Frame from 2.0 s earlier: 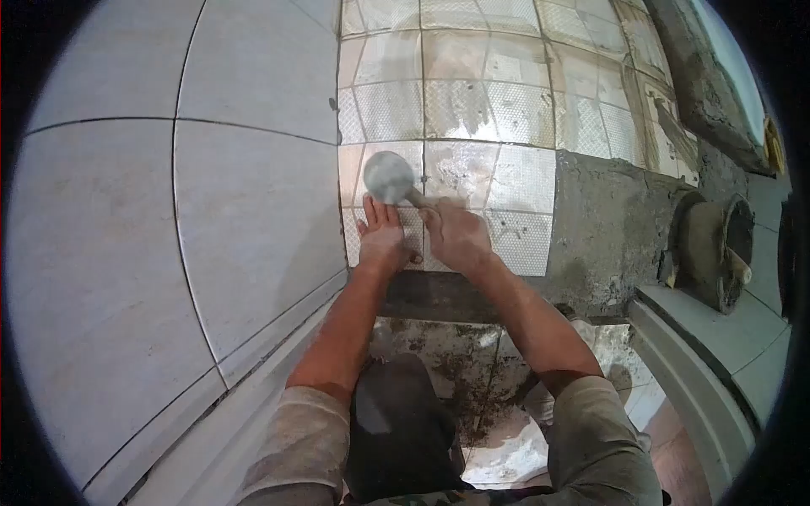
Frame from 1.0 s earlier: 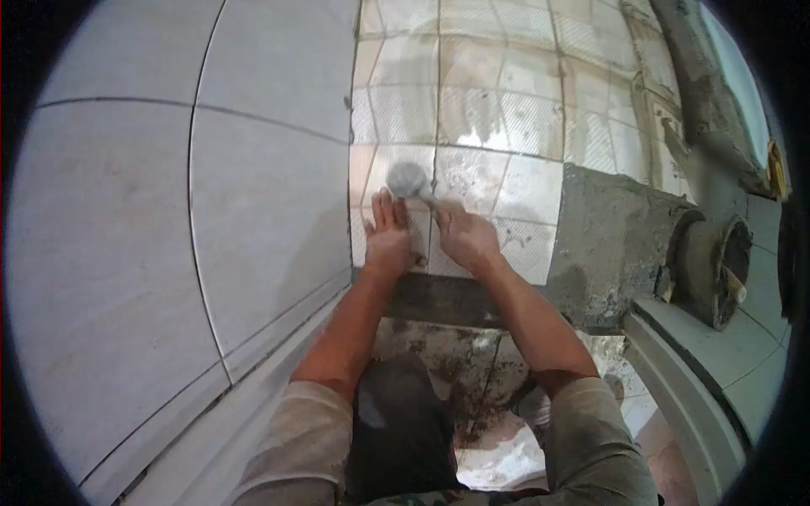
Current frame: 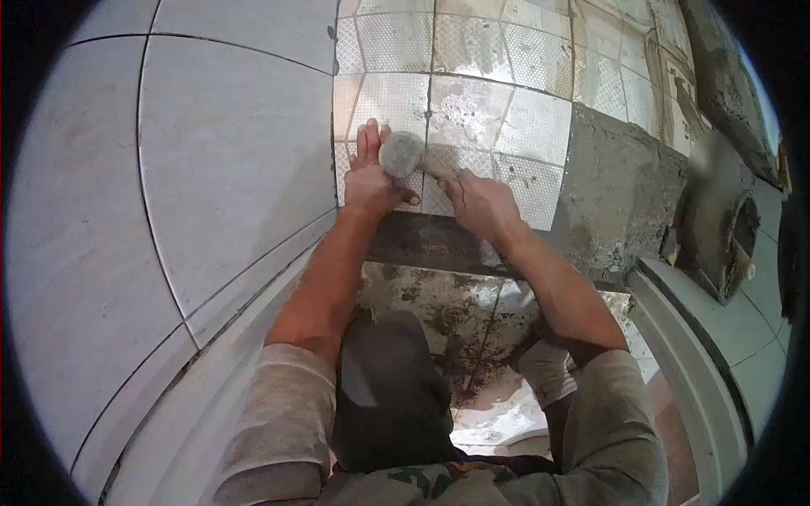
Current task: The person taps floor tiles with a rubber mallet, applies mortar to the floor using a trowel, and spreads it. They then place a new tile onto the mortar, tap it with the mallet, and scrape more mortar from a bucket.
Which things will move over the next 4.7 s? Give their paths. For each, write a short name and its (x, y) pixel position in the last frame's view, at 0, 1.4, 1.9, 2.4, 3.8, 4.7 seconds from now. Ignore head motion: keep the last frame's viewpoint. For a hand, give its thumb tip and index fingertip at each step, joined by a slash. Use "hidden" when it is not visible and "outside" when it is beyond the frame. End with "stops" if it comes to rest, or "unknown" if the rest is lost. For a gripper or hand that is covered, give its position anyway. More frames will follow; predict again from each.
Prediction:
rubber mallet with wooden handle: (408, 157) (461, 156) (464, 171) (476, 149) (531, 161) (525, 168)
left hand: (415, 200)/(387, 128) (438, 183)/(381, 120) (432, 184)/(382, 121) (438, 182)/(384, 119) (469, 189)/(478, 110) (467, 191)/(478, 112)
right hand: (451, 181)/(469, 190) (490, 187)/(503, 187) (503, 190)/(512, 189) (512, 194)/(521, 197) (554, 195)/(561, 198) (560, 197)/(566, 201)

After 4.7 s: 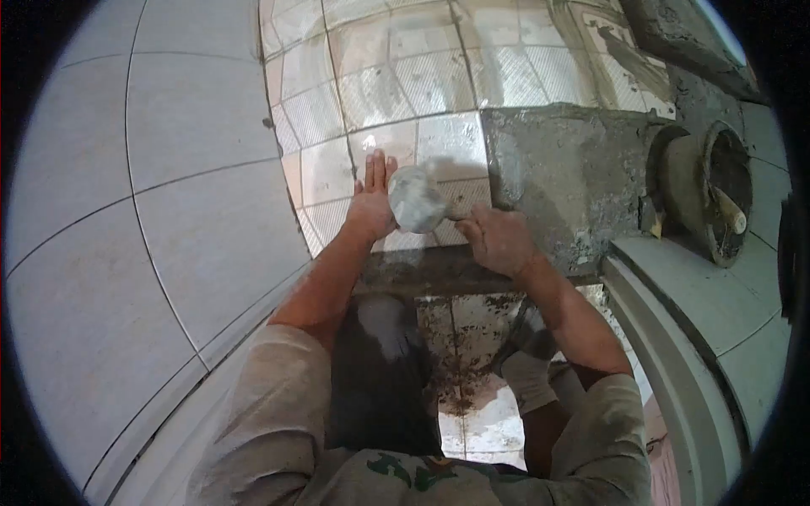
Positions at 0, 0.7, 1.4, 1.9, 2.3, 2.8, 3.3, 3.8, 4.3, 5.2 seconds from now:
rubber mallet with wooden handle: (424, 204) (429, 210) (408, 267) (375, 290) (390, 267) (410, 226) (420, 225) (400, 251) (406, 255) (464, 214)
left hand: (400, 231)/(389, 161) (400, 222)/(392, 159) (393, 211)/(389, 159) (392, 208)/(388, 157) (391, 209)/(389, 158) (386, 203)/(388, 160) (389, 200)/(388, 154) (393, 206)/(389, 155) (394, 211)/(389, 159) (433, 232)/(423, 168)
right hand: (462, 220)/(480, 219) (460, 230)/(477, 231) (449, 272)/(471, 268) (420, 282)/(441, 270) (430, 268)/(450, 255) (453, 242)/(471, 240) (459, 236)/(477, 232) (430, 262)/(449, 255) (435, 270)/(454, 261) (502, 245)/(519, 245)

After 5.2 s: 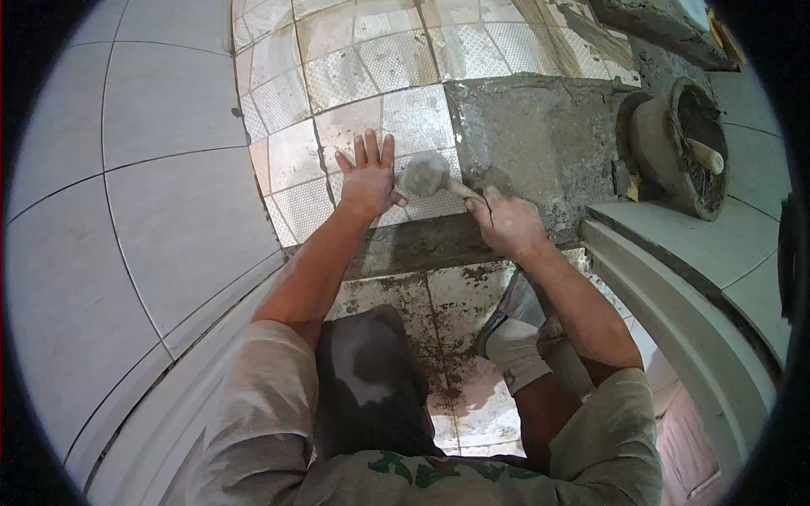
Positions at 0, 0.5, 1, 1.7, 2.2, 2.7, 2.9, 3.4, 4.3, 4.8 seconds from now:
rubber mallet with wooden handle: (432, 177) (441, 115) (455, 139) (446, 147) (435, 148) (430, 144) (427, 143) (427, 119) (422, 144) (411, 163)
left hand: (403, 205)/(388, 140) (404, 200)/(383, 134) (402, 201)/(383, 134) (404, 201)/(383, 134) (402, 201)/(381, 135) (405, 199)/(386, 135) (405, 200)/(385, 136) (402, 201)/(382, 135) (402, 197)/(379, 134) (360, 201)/(349, 136)
right hand: (474, 204)/(492, 206) (456, 167)/(464, 181) (446, 183)/(436, 206) (444, 181)/(438, 197) (437, 186)/(433, 204) (433, 185)/(436, 200) (428, 190)/(433, 205) (441, 161)/(452, 175) (456, 169)/(472, 177) (450, 192)/(468, 192)

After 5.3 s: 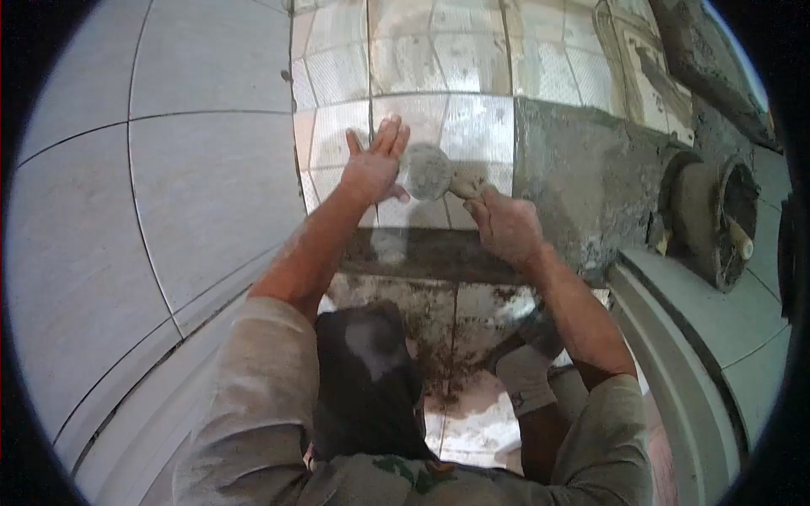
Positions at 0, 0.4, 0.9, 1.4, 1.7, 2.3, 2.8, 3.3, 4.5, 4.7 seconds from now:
rubber mallet with wooden handle: (430, 175) (423, 194) (437, 187) (434, 175) (431, 179) (424, 181) (441, 191) (428, 189) (615, 246) (646, 293)
right hand: (469, 204)/(486, 204) (466, 225)/(482, 222) (470, 212)/(484, 211) (471, 212)/(485, 216) (468, 221)/(484, 226) (466, 219)/(486, 223) (472, 217)/(491, 223) (464, 215)/(483, 217) (624, 326)/(617, 325) (632, 364)/(616, 377)

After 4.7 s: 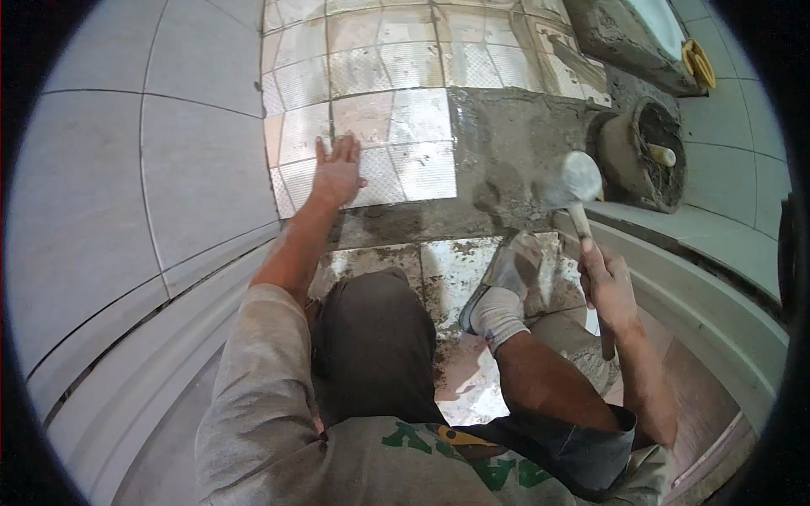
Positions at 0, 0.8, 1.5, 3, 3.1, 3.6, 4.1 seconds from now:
rubber mallet with wooden handle: (576, 185) (590, 184) (558, 172) (552, 207) (553, 239) (553, 281) (546, 288)
left hand: (364, 183)/(354, 140) (374, 213)/(366, 177) (367, 224)/(343, 195) (337, 202)/(317, 179) (333, 193)/(312, 173) (272, 189)/(257, 164) (254, 224)/(237, 200)
right hand: (586, 241)/(581, 270) (593, 248)/(589, 273) (562, 232)/(556, 261) (564, 263)/(572, 272) (574, 287)/(587, 291) (582, 310)/(593, 303) (376, 142)/(369, 119)

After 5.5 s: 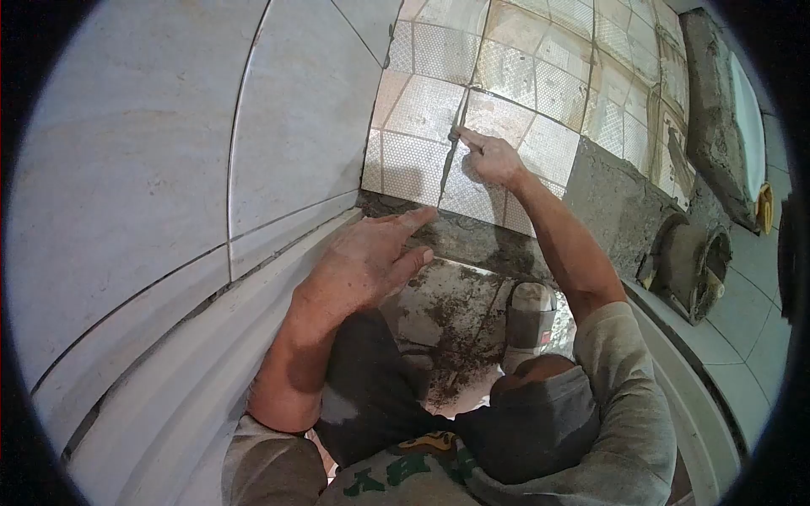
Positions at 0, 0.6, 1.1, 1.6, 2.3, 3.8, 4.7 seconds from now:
left hand: (427, 255)/(426, 211) (427, 253)/(425, 212) (428, 257)/(427, 213) (428, 255)/(425, 213) (431, 255)/(428, 210) (442, 233)/(431, 200) (439, 159)/(421, 131)
right hand: (474, 152)/(461, 132) (471, 186)/(450, 166) (453, 220)/(437, 213) (454, 192)/(438, 182) (584, 215)/(568, 202) (631, 213)/(628, 204) (624, 279)/(634, 259)

